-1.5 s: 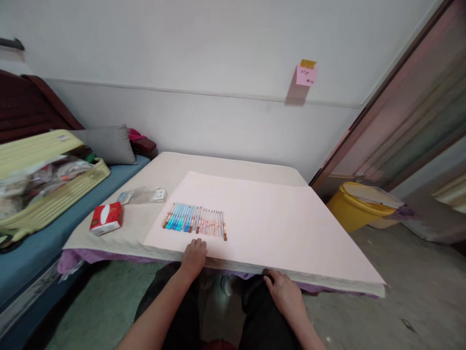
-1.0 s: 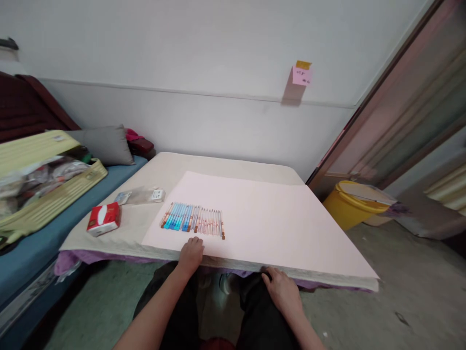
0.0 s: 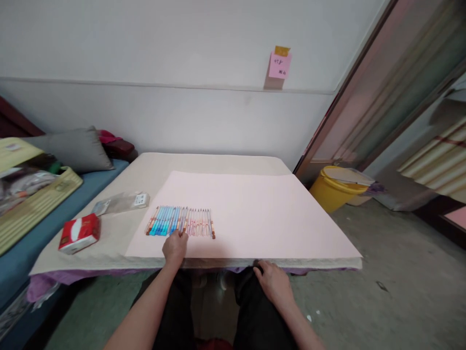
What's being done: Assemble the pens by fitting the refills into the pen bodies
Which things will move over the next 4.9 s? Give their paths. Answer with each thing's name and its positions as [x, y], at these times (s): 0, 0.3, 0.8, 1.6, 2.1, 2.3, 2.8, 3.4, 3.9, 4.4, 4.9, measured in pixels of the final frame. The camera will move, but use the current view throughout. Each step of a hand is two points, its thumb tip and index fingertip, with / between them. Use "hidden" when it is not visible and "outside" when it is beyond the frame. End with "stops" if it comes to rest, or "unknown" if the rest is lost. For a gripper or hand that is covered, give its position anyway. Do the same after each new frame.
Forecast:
brown-capped patterned pen: [184, 221] [184, 221] [217, 225] [212, 225] [212, 223] stops
left hand: [183, 232]/[182, 237] [184, 233]/[183, 237] [215, 238]/[214, 241] [214, 238]/[212, 240] [212, 236]/[210, 239] [213, 236]/[211, 238] [212, 239]/[209, 243] [177, 234]/[177, 234] [176, 233]/[176, 233] [176, 235]/[178, 233] [175, 238]/[176, 239]

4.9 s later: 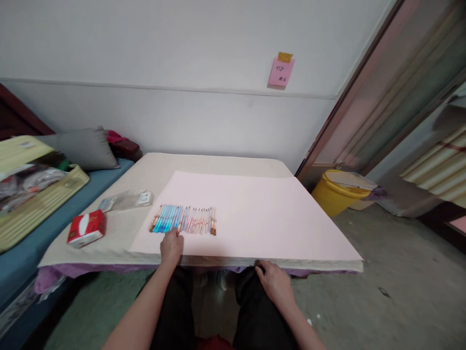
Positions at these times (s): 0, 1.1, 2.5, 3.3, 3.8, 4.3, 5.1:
brown-capped patterned pen: [181, 221] [218, 220] stops
brown-capped patterned pen: [156, 219] [156, 219] [156, 219] [156, 220] [156, 218] [154, 220] [220, 220]
left hand: [177, 236]/[179, 236] [218, 234]/[220, 233] [190, 236]/[186, 230] [150, 231]/[150, 232] [151, 232]/[152, 230] [153, 230]/[152, 234] [220, 234]/[221, 236]

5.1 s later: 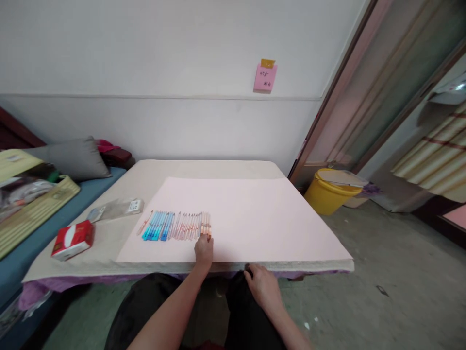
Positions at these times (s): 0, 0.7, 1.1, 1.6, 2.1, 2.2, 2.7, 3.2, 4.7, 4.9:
left hand: [210, 239]/[211, 242] [202, 234]/[200, 239] [172, 237]/[174, 241] [201, 248]/[199, 232] [195, 240]/[190, 227] [178, 233]/[175, 225] [159, 234]/[161, 235] [166, 236]/[168, 236] [200, 243]/[199, 228] [201, 244]/[200, 230]

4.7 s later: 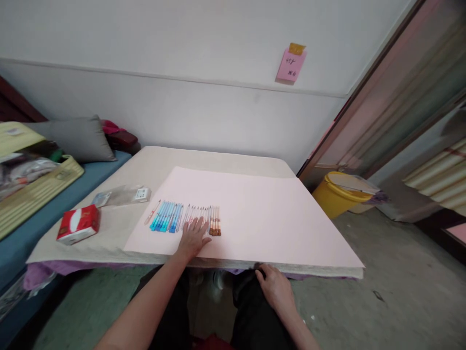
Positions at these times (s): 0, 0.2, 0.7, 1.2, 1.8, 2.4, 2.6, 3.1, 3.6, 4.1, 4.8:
thin blue-gray pen refill: [181, 218] [181, 218] [181, 218] [181, 212] [185, 210] [208, 217] stops
left hand: [209, 237]/[209, 223] [210, 239]/[209, 224] [210, 240]/[205, 222] [185, 222]/[184, 221] [184, 215]/[183, 217] [205, 221]/[205, 224] [204, 220]/[206, 223] [200, 219]/[203, 220] [203, 215]/[202, 211] [201, 214]/[201, 207] [191, 213]/[190, 209]

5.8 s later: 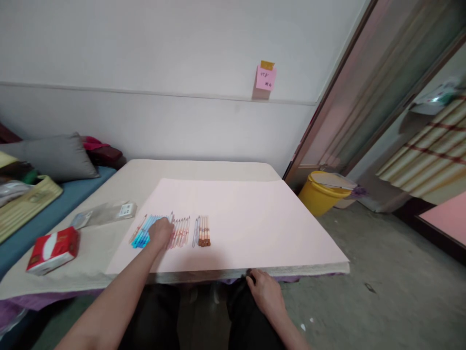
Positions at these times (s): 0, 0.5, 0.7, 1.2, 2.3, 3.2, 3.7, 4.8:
thin blue-gray pen refill: [171, 220] [193, 229] stops
thin blue-gray pen refill: hidden hidden hidden hidden hidden [162, 231] [163, 226] [188, 228]
left hand: [171, 226]/[169, 227] [189, 226]/[187, 230] [190, 237]/[189, 232] [194, 245]/[193, 237] [179, 237]/[175, 233] [153, 241]/[154, 243] [160, 237]/[160, 239] [188, 241]/[191, 241]

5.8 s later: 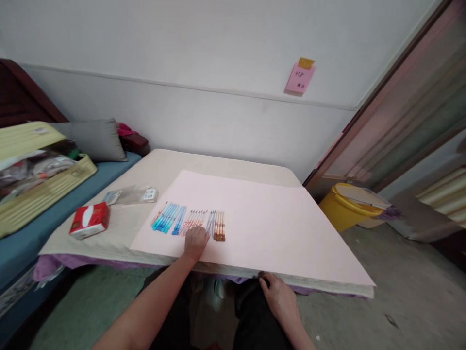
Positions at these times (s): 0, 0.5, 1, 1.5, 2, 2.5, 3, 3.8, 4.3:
left hand: [206, 232]/[204, 235] [205, 232]/[201, 235] [199, 231]/[204, 226] [199, 228]/[205, 221] [199, 228]/[204, 221] [196, 229]/[200, 222] [198, 230]/[203, 221] [199, 227]/[198, 219] [153, 218]/[153, 221]

